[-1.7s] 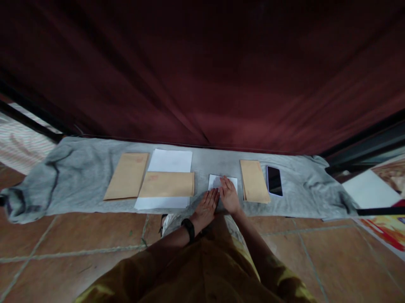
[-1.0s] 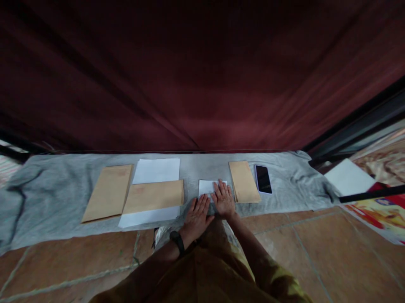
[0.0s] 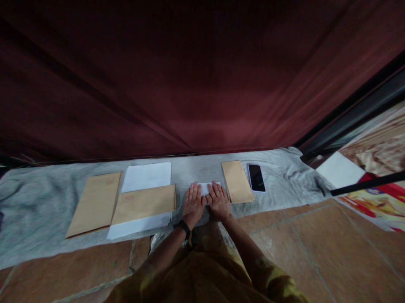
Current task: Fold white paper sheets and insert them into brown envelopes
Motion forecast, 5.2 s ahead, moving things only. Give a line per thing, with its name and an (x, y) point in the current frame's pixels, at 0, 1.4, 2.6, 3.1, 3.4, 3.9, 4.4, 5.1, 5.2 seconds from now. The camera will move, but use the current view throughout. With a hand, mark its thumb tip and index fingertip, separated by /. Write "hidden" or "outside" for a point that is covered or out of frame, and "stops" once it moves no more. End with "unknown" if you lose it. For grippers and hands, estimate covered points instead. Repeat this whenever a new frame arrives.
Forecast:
left hand: (202, 199)/(200, 186) (205, 219)/(205, 203) (203, 224)/(201, 205) (204, 225)/(201, 205) (204, 225)/(201, 205) (201, 210)/(201, 201) (203, 209)/(202, 196) stops
right hand: (208, 197)/(209, 186) (213, 202)/(214, 190) (215, 210)/(215, 199) (209, 199)/(210, 189) (209, 196)/(210, 186) (208, 196)/(211, 186) (230, 202)/(235, 190) (227, 206)/(232, 195) (225, 206)/(229, 194)

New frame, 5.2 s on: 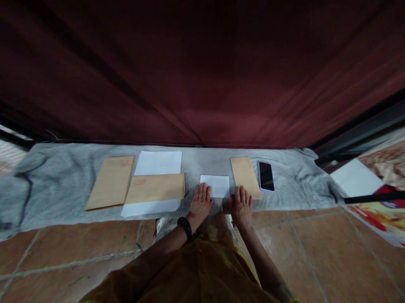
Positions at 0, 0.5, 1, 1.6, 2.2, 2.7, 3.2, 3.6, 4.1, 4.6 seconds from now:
folded white paper sheet: (215, 186) (215, 186) (215, 186) (215, 186) (211, 177) (217, 190) stops
left hand: (211, 200)/(210, 187) (210, 200)/(210, 187) (209, 191)/(210, 181) (209, 192)/(207, 179) (205, 179)/(198, 164) (200, 200)/(208, 198) (206, 197)/(210, 185) (209, 197)/(208, 184) (206, 203)/(204, 188) (205, 216)/(206, 199)
right hand: (232, 199)/(237, 188) (217, 194)/(215, 185) (215, 192)/(216, 182) (217, 181)/(216, 175) (220, 174)/(216, 174) (220, 202)/(214, 199) (215, 195)/(213, 185) (215, 195)/(216, 185) (216, 196)/(218, 184) (215, 200)/(214, 187)

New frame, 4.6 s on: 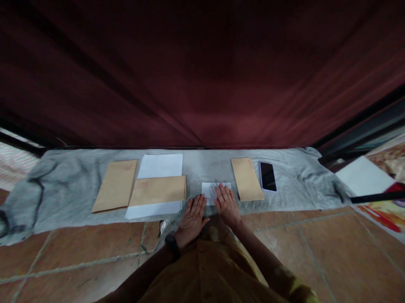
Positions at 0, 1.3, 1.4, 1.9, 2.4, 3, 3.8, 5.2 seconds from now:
left hand: (207, 218)/(207, 200) (206, 224)/(205, 203) (206, 223)/(205, 203) (205, 222)/(205, 203) (213, 208)/(213, 192) (212, 207)/(212, 192) (184, 197)/(179, 177) (176, 205)/(177, 177)
right hand: (216, 201)/(215, 189) (210, 199)/(208, 188) (210, 197)/(209, 187) (215, 194)/(215, 183) (215, 194)/(215, 183) (218, 195)/(221, 184) (219, 196)/(222, 184) (187, 192)/(187, 193)

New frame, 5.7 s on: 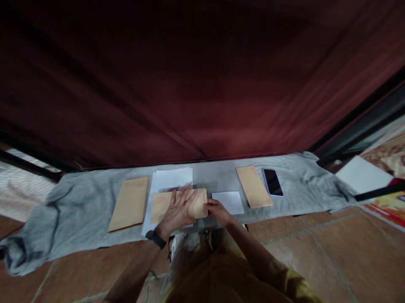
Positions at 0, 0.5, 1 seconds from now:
brown envelope: (179, 205) (183, 207) (188, 206)
left hand: (193, 218)/(196, 192) (195, 221)/(200, 195) (195, 217)/(209, 198)

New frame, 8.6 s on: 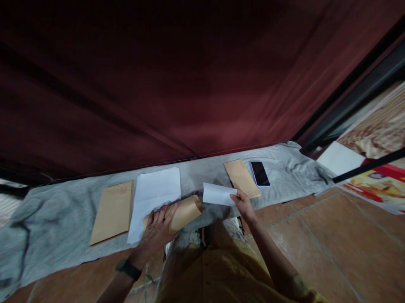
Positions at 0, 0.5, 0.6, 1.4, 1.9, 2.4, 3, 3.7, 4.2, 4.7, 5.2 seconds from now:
folded white paper sheet: (220, 194) (215, 205) (215, 205) (215, 194) (217, 204) (214, 200) (215, 199) (209, 202) (214, 199) hidden hidden
brown envelope: (175, 216) (174, 217) (174, 216) (173, 213) (174, 214) (172, 215) (174, 216) (185, 211) (189, 210) (195, 193) (200, 190)
left hand: (170, 229)/(175, 206) (173, 229)/(175, 206) (173, 228)/(176, 206) (174, 227)/(173, 203) (174, 227)/(175, 204) (172, 227)/(177, 206) (171, 227)/(180, 205) (180, 225)/(187, 200) (185, 222)/(190, 200) (208, 214)/(209, 214) (211, 210)/(207, 209)
right hand: (230, 195)/(229, 194) (225, 200)/(222, 201) (225, 201)/(223, 201) (226, 196)/(226, 200) (227, 197)/(231, 202) (225, 195)/(225, 198) (223, 197)/(224, 201) (210, 208)/(208, 210) (209, 204)/(208, 209) (214, 196)/(208, 199) (216, 201)/(213, 200)

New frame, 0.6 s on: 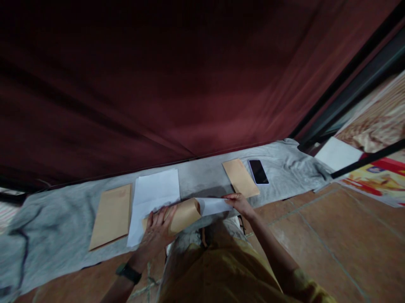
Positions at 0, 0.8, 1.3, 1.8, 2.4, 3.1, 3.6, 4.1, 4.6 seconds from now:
folded white paper sheet: (214, 205) (213, 194) (215, 204) (213, 200) (213, 199) (208, 203) (213, 199) hidden hidden
brown envelope: (173, 218) (172, 214) (173, 216) (171, 217) (173, 217) (183, 213) (187, 211) (194, 193) (199, 190)
left hand: (173, 230)/(174, 208) (173, 229)/(172, 205) (173, 229)/(174, 206) (172, 228)/(176, 207) (171, 229)/(179, 206) (179, 226)/(185, 202) (184, 223)/(189, 201) (207, 214)/(208, 214) (210, 210)/(206, 209)
right hand: (223, 200)/(222, 201) (225, 196)/(225, 200) (226, 197)/(230, 201) (223, 195)/(224, 198) (222, 197)/(223, 201) (209, 208)/(207, 210) (208, 204)/(207, 210) (213, 196)/(206, 199) (214, 201)/(212, 200)

